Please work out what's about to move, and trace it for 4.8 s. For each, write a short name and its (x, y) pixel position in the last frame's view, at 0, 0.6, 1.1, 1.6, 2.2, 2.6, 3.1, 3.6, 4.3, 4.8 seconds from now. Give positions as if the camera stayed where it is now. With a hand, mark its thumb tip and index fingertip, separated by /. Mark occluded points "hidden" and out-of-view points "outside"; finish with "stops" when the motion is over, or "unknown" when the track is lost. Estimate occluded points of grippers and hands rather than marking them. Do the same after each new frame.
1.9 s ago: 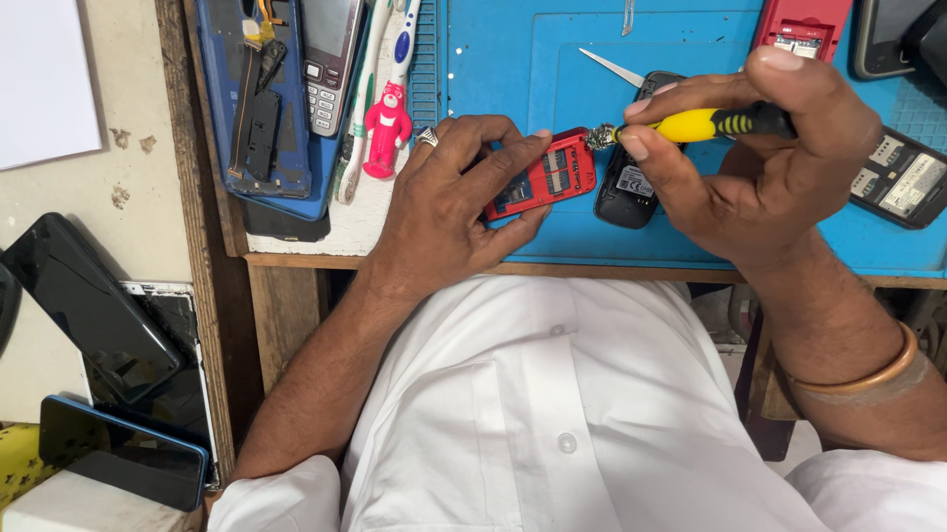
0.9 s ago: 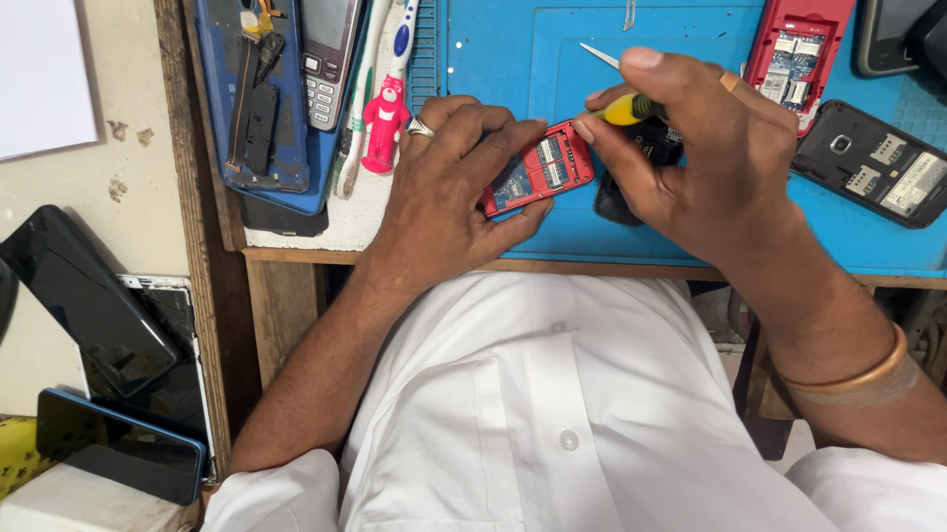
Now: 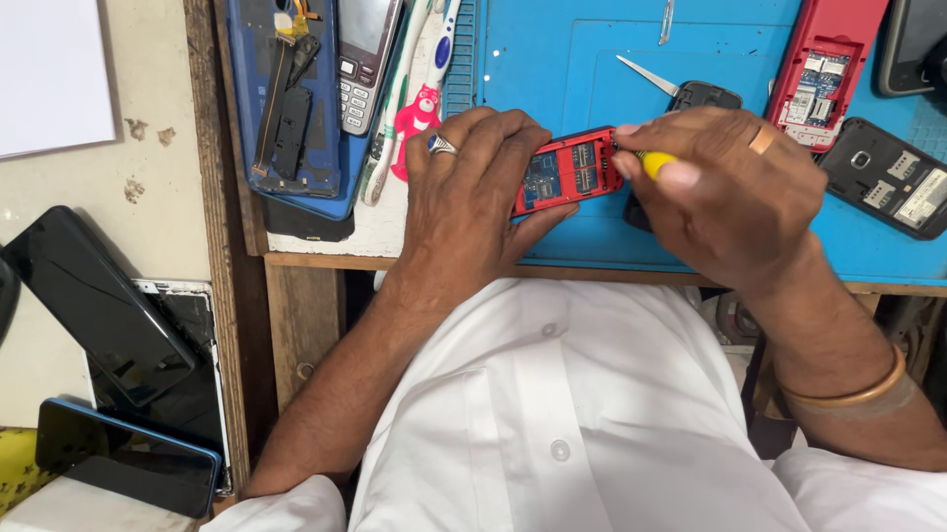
red keypad phone with open back: (558, 173) (558, 177) (554, 175) (554, 179) (544, 178) (538, 182) (530, 176) (479, 183) (557, 145) (558, 130)
yellow and black screwdriver: (657, 166) (669, 179) (679, 139) (830, 93) (708, 143) (679, 138) (663, 138) (649, 164) (723, 104) (706, 122)
left hand: (569, 218)/(541, 138) (566, 221)/(545, 141) (566, 222)/(538, 136) (565, 215)/(539, 147) (568, 220)/(527, 139) (566, 221)/(528, 139) (553, 221)/(518, 129) (489, 149)/(381, 49) (607, 204)/(529, 62) (576, 226)/(579, 112)
right hand: (617, 150)/(664, 143) (622, 163)/(687, 161) (628, 134)/(707, 96) (729, 107)/(879, 69) (636, 137)/(649, 120) (619, 154)/(627, 107) (613, 147)/(619, 105) (573, 221)/(597, 171) (702, 117)/(689, 76) (676, 138)/(783, 26)

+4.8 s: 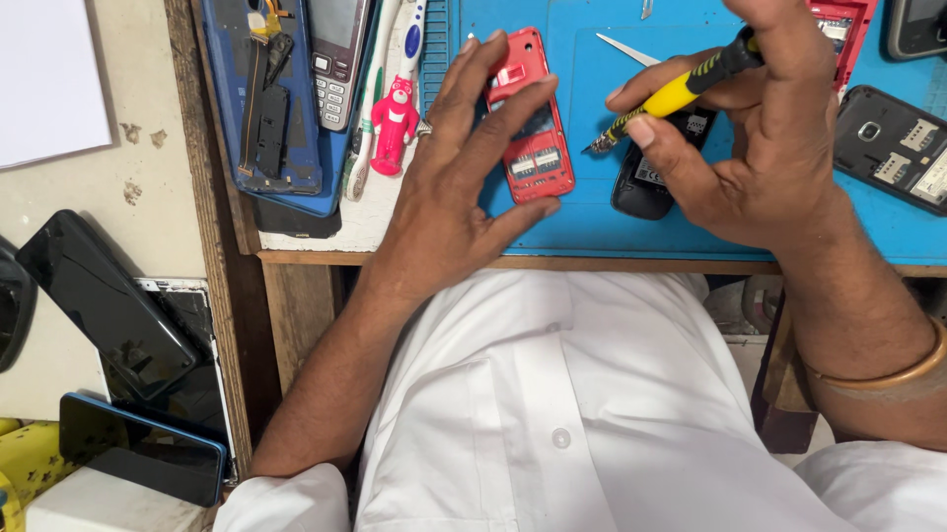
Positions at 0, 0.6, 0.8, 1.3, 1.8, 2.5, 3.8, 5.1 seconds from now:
red keypad phone with open back: (530, 115) (530, 93) (542, 96) (562, 81) (561, 81) (562, 80) (558, 83) (560, 90)
yellow and black screwdriver: (670, 98) (644, 126) (639, 137) (647, 132) (633, 133) (642, 125) (661, 72) (636, 87)
left hand: (557, 211)/(546, 95) (549, 191)/(534, 162) (557, 198)/(545, 168) (572, 184)/(556, 157) (571, 184)/(554, 156) (569, 185)/(546, 160) (569, 208)/(536, 193) (567, 206)/(480, 79)
right hand: (647, 116)/outside (622, 147)/(687, 47) (609, 148)/(677, 71) (612, 147)/(691, 85) (596, 157)/(664, 85) (588, 147)/(672, 67) (605, 131)/(614, 107) (592, 165)/(606, 122)

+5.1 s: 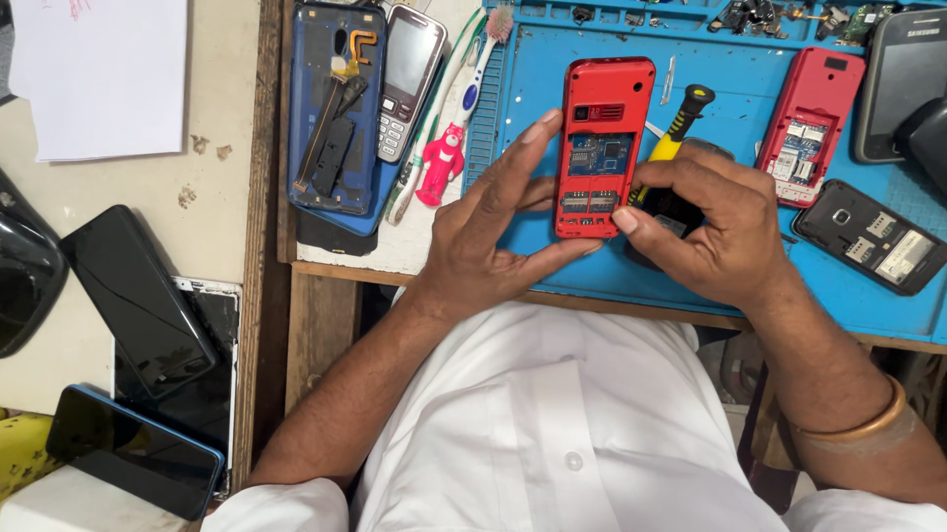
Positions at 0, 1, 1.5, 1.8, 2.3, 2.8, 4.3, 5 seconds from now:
red keypad phone with open back: (601, 148) (604, 158) (572, 202) (568, 206) (570, 208) (571, 210) (573, 192) (570, 185)
yellow and black screwdriver: (661, 154) (659, 166) (649, 172) (642, 175) (642, 175) (644, 167) (744, 133) (699, 161)
left hand: (595, 245)/(546, 130) (590, 260)/(545, 133) (553, 196)/(544, 122) (543, 185)/(542, 124) (549, 197)/(546, 135) (556, 202)/(544, 143) (584, 220)/(580, 161) (583, 230)/(580, 215)
right hand: (618, 213)/(633, 178) (602, 232)/(622, 190) (590, 239)/(616, 199) (588, 242)/(615, 205) (588, 242)/(613, 204) (590, 231)/(614, 189) (704, 169)/(841, 71) (675, 174)/(790, 67)

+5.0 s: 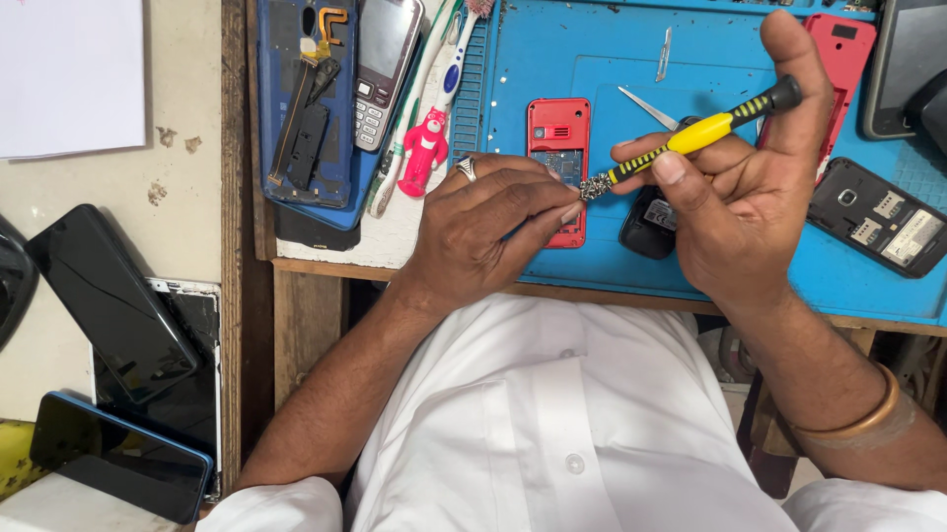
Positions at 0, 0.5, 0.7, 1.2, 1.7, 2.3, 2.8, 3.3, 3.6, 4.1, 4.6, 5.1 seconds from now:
red keypad phone with open back: (558, 167) (558, 167) (558, 167) (558, 167) (558, 167) (558, 167) (565, 199) (592, 161) (584, 162) (590, 171) (583, 157) (585, 159)
yellow and black screwdriver: (695, 136) (707, 137) (719, 133) (747, 134) (742, 193) (723, 220) (793, 179) (844, 96) (811, 97) (818, 87) (804, 100) (797, 108)
left hand: (573, 214)/(569, 198) (563, 205)/(566, 190) (545, 185)/(551, 172) (501, 157)/(515, 196) (532, 180)/(543, 213) (536, 182)/(550, 210) (574, 224)/(539, 174) (547, 214)/(572, 108) (563, 214)/(561, 109) (565, 213)/(574, 127) (564, 199)/(564, 116) (561, 201)/(565, 125)
right hand: (670, 151)/(792, 29) (678, 151)/(789, 45) (691, 143)/(804, 42) (716, 143)/(822, 73) (694, 194)/(799, 159) (671, 210)/(781, 169) (752, 170)/(918, 115) (784, 124)/outside (763, 117)/outside (795, 103)/outside (759, 125)/(798, 82) (752, 121)/(748, 119)

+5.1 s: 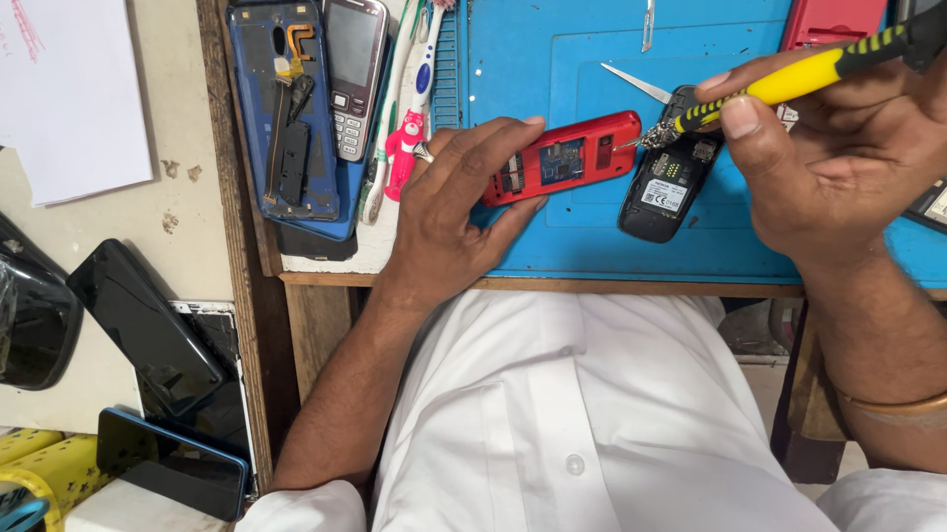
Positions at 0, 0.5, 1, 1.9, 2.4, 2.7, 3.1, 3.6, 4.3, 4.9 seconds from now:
red keypad phone with open back: (559, 160) (558, 159) (563, 163) (564, 165) (557, 169) (482, 167) (460, 184) (463, 182) (500, 152) (506, 160)
yellow and black screwdriver: (792, 80) (805, 75) (791, 77) (789, 86) (790, 87) (808, 82) (803, 80) (801, 79) (786, 72) (725, 114)
left hand: (545, 202)/(531, 127) (555, 210)/(508, 107) (572, 227)/(523, 106) (559, 212)/(524, 128) (542, 221)/(493, 105) (469, 197)/(438, 71) (440, 137)/(474, 92) (435, 132)/(470, 80) (550, 200)/(547, 143) (557, 220)/(556, 199)
right hand: (740, 100)/(738, 97) (742, 105)/(734, 106) (736, 106)/(727, 107) (732, 110)/(720, 115) (737, 110)/(725, 116) (748, 104)/(734, 110) (761, 114)/(742, 113) (758, 118)/(743, 113) (742, 112)/(725, 116) (690, 139)/(815, 15)

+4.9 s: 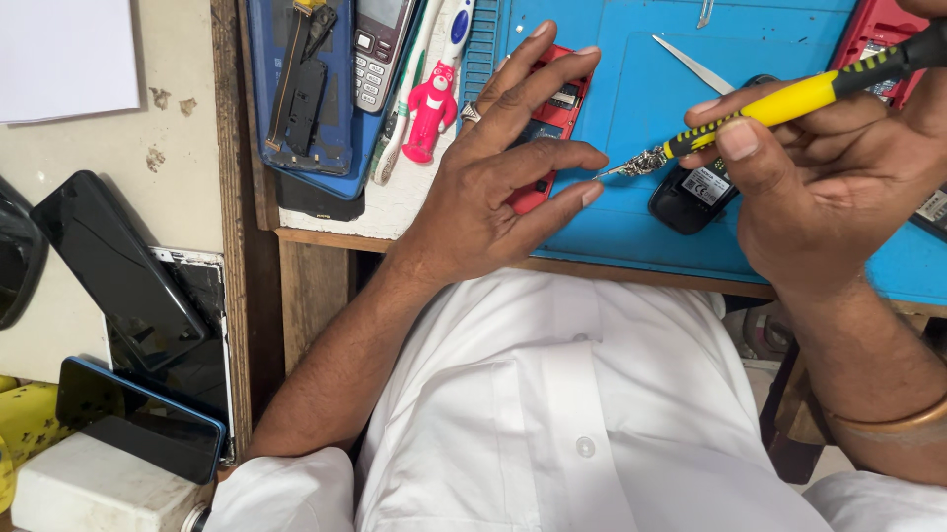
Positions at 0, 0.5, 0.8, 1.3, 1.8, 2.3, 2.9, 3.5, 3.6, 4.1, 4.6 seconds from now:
red keypad phone with open back: (550, 127) (543, 122) (548, 128) (549, 128) (560, 125) (568, 137) (561, 129) (561, 131) (561, 131) (573, 147) (609, 150)
yellow and black screwdriver: (787, 102) (754, 120) (701, 156) (842, 76) (753, 82) (843, 35) (864, 31) (831, 29) (811, 35) (715, 72) (609, 54)
left hand: (597, 197)/(599, 175) (594, 197)/(579, 187) (611, 220)/(566, 210) (591, 180)/(544, 50) (574, 159)/(535, 53) (584, 174)/(546, 68) (579, 165)/(536, 66) (577, 168)/(538, 67) (579, 170)/(540, 68) (584, 186)/(576, 100) (594, 199)/(616, 125)
right hand: (748, 125)/(902, 4) (710, 140)/(870, 46) (674, 178)/(805, 80) (758, 120)/(929, 36) (718, 104)/(819, 16) (785, 95)/outside (800, 94)/outside (784, 93)/outside (773, 91)/(902, 9) (683, 112)/(727, 56) (644, 177)/(691, 91)

